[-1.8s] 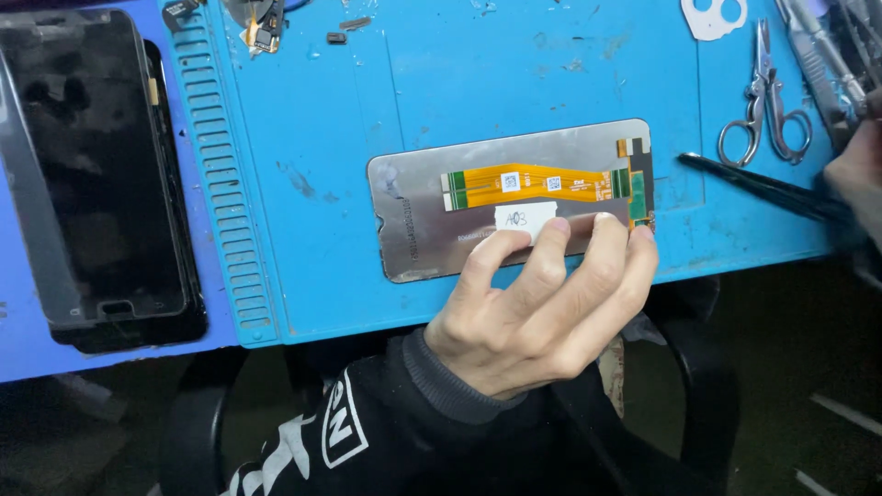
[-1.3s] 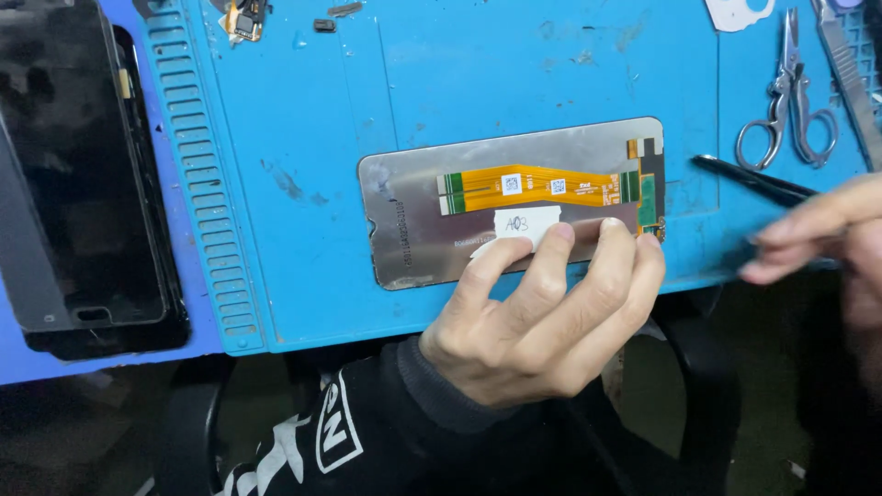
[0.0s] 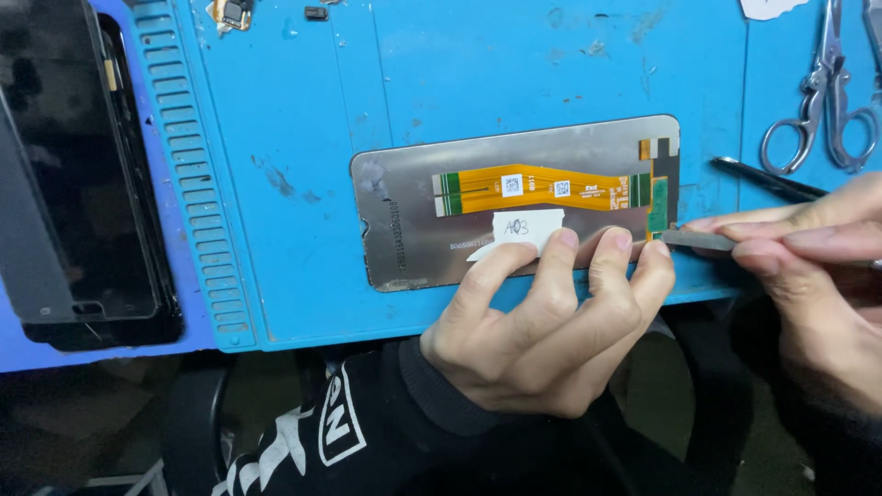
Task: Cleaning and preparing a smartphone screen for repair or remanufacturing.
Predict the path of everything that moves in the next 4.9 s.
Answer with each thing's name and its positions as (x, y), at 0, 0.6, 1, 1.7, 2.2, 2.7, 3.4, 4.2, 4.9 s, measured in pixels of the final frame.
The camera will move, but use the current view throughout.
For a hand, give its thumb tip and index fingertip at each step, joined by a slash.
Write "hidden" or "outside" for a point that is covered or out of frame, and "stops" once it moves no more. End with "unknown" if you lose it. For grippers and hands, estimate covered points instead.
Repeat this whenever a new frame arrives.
left hand: (621, 268)/(656, 242) (620, 262)/(652, 244) (616, 266)/(654, 245) (598, 281)/(622, 279) (590, 286)/(614, 294) (603, 293)/(613, 298) (594, 292)/(607, 296) (596, 288)/(605, 295) (590, 293)/(601, 300)
right hand: (743, 232)/(724, 242) (750, 233)/(719, 242) (742, 230)/(724, 247) (745, 243)/(740, 256) (759, 250)/(750, 261) (748, 244)/(744, 259) (761, 250)/(758, 263) (748, 255)/(755, 270) (749, 254)/(752, 266)

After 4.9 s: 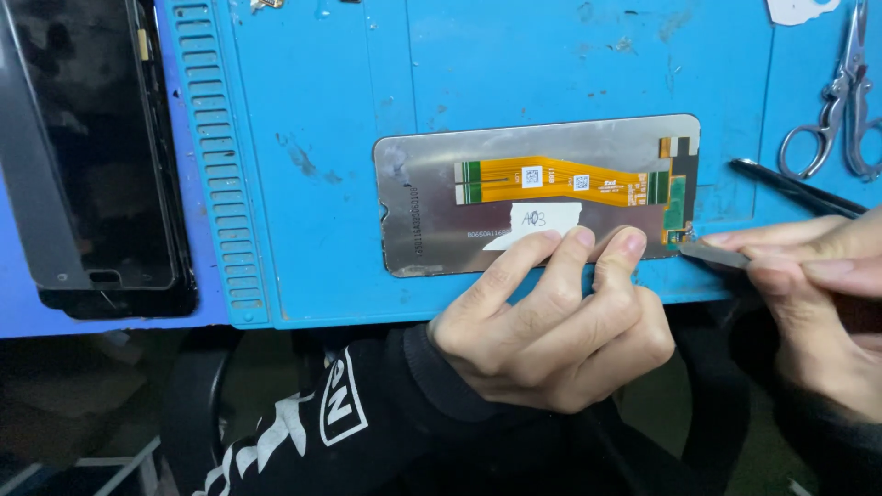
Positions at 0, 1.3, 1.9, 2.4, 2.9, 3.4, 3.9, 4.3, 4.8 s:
metal scalpel with flat blade: (744, 260) (737, 260) (736, 261) (734, 262) (733, 259) (723, 257) stops
right hand: (763, 257)/(766, 270) (761, 246)/(755, 270) (760, 251)/(753, 269) (758, 253)/(757, 270) (748, 255)/(744, 270) stops

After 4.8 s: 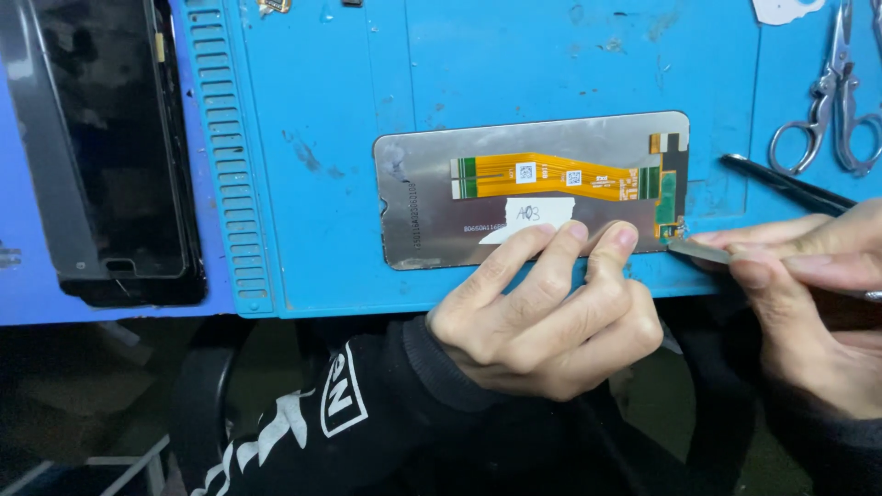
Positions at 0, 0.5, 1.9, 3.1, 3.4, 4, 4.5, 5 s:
right hand: (755, 249)/(748, 266) (752, 252)/(746, 268) (749, 246)/(742, 261) (746, 256)/(741, 269) (744, 251)/(739, 265) (737, 256)/(739, 273) stops

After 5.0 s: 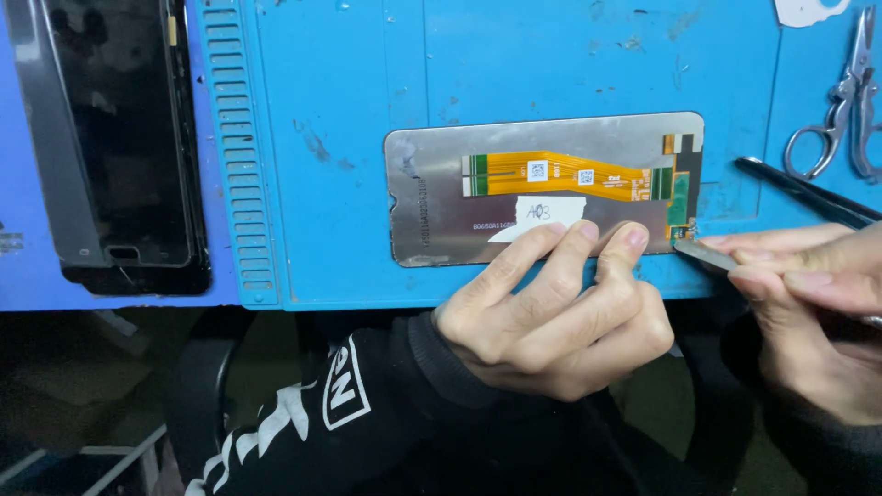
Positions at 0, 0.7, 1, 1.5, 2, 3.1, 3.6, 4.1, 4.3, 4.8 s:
metal scalpel with flat blade: (733, 266) (725, 268) (722, 268) (727, 273) (722, 273) (718, 274) (720, 275) (731, 274) (712, 271) (718, 273)
right hand: (754, 269)/(758, 281) (741, 266)/(740, 284) (746, 268)/(750, 287) (744, 270)/(742, 289) (747, 271)/(743, 293) (733, 269)/(735, 295) (738, 272)/(738, 290) (750, 272)/(740, 290) (737, 269)/(736, 289) (745, 268)/(741, 288)

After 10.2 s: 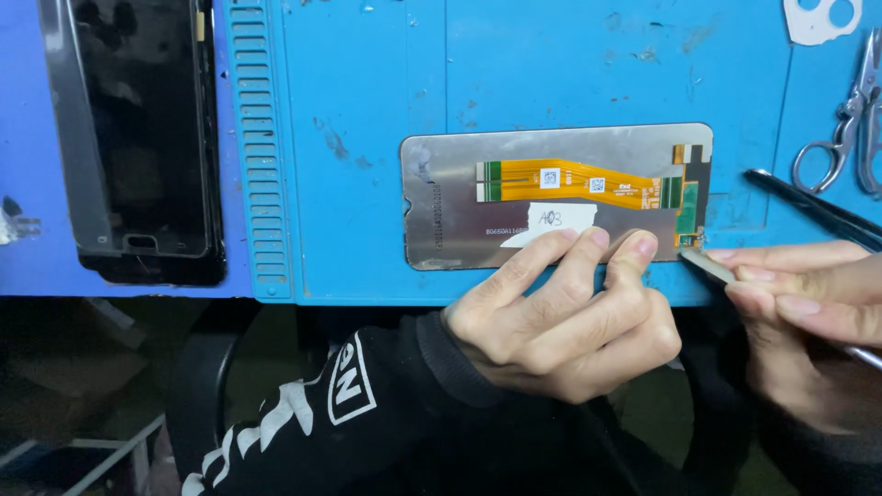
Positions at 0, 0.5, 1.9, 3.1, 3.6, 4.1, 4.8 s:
metal scalpel with flat blade: (733, 277) (732, 275) (709, 273) hidden outside stops
black tweezers: (830, 212) (830, 212) (830, 212) (830, 212) (830, 212) (852, 235) (805, 257)
left hand: (623, 272)/(623, 291) (619, 275)/(625, 291) (614, 246)/(619, 298) (622, 286)/(618, 297) stops
right hand: (748, 276)/(743, 286) (749, 273)/(749, 293) (718, 268)/(709, 222) unknown

